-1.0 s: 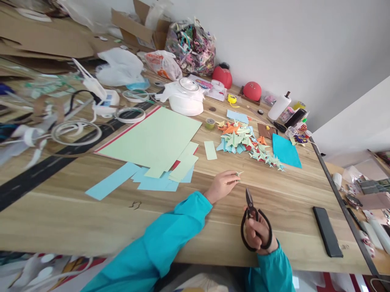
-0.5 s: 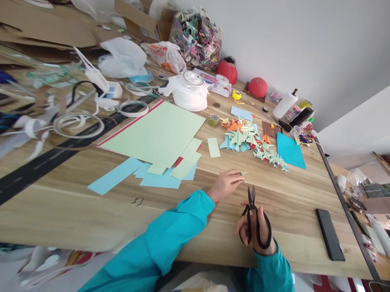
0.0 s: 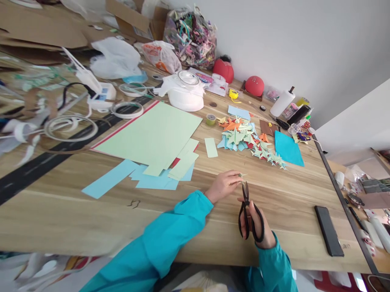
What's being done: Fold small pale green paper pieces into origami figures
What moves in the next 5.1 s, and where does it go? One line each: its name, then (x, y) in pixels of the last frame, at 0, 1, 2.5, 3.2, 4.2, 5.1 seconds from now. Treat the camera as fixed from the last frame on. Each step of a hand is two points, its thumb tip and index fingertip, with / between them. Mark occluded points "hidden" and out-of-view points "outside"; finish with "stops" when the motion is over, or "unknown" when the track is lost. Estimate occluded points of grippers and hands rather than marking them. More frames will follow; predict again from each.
right hand: (250, 202)/(239, 199) (248, 204)/(239, 201) (249, 206)/(240, 204) (249, 207)/(240, 205) (249, 206)/(239, 207) (249, 206)/(240, 211)

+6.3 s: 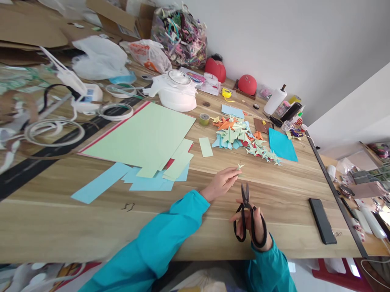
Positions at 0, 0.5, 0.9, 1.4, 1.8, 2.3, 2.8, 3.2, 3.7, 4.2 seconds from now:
pale green origami figure: (239, 169) (243, 174) (243, 176) (244, 178) stops
left hand: (237, 177)/(244, 172) (238, 180)/(244, 176) (237, 180)/(244, 179) (239, 181)/(241, 183) stops
right hand: (258, 206)/(238, 197) (251, 199)/(238, 194) (251, 200)/(236, 198) (253, 201)/(238, 200) (248, 204)/(237, 202) (247, 203)/(237, 203) (246, 204)/(237, 204) (246, 203)/(237, 204) (246, 204)/(236, 206) (245, 203)/(236, 208)

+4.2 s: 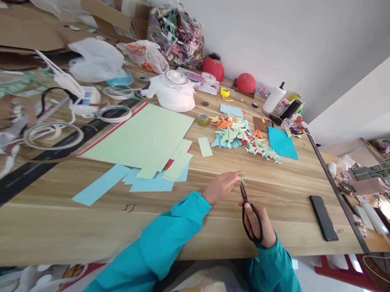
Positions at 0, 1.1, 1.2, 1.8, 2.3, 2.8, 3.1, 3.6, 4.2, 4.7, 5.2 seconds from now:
black-handled scissors: (249, 211) (250, 211) (250, 212) (270, 197) (273, 192) stops
pale green origami figure: (243, 179) (243, 179) (243, 180) (236, 169) (237, 173) (231, 174) stops
left hand: (238, 181)/(242, 182) (238, 182)/(242, 182) (237, 181)/(242, 182) (236, 173)/(234, 171) (241, 174)/(237, 172) (239, 173)/(237, 173) stops
right hand: (246, 202)/(237, 207) (245, 203)/(237, 208) (245, 205)/(237, 208) (267, 195)/(271, 193) (246, 181)/(247, 175) (236, 170)/(235, 171) stops

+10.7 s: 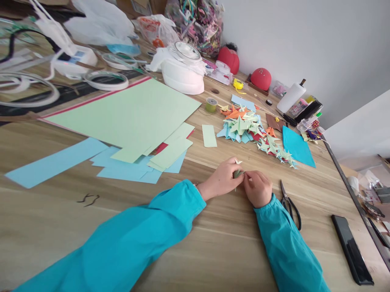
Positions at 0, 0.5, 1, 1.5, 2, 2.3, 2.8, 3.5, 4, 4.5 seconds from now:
pale green origami figure: (237, 173) (236, 171) (237, 171) (238, 172) (238, 172) (238, 172) (237, 171) (236, 164) (248, 170) (250, 176)
left hand: (243, 174)/(244, 178) (243, 168)/(243, 175) (244, 171)/(246, 171) (245, 171)/(247, 174) (245, 172)/(248, 173) (244, 170)/(247, 173) (245, 169)/(245, 174) (245, 165)/(245, 164) (246, 166)/(249, 172) (249, 177)/(249, 178)
right hand: (246, 175)/(242, 177) (243, 177)/(238, 171) (249, 169)/(244, 173) (246, 171)/(244, 174) (246, 171)/(244, 174) (246, 172)/(243, 173) (247, 171)/(243, 174) (240, 176)/(238, 176) (257, 165)/(255, 166) (258, 165)/(256, 166)

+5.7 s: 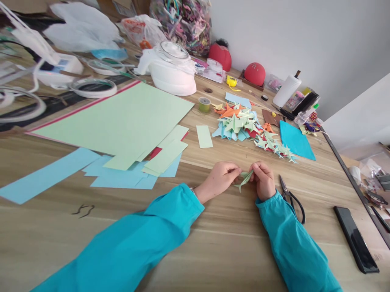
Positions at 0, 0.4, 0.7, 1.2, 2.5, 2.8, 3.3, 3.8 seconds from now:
pale green origami figure: (245, 178) (246, 178) (246, 179) (247, 178) (236, 169) stops
left hand: (243, 170)/(241, 180) (243, 166)/(241, 178) (245, 171)/(246, 164) (248, 184)/(256, 176) (246, 171)/(244, 166) (245, 173)/(241, 170) stops
right hand: (253, 164)/(250, 171) (254, 164)/(251, 171) (255, 163)/(252, 170) (252, 162)/(249, 169) (244, 171)/(241, 169) (244, 173)/(243, 174) stops

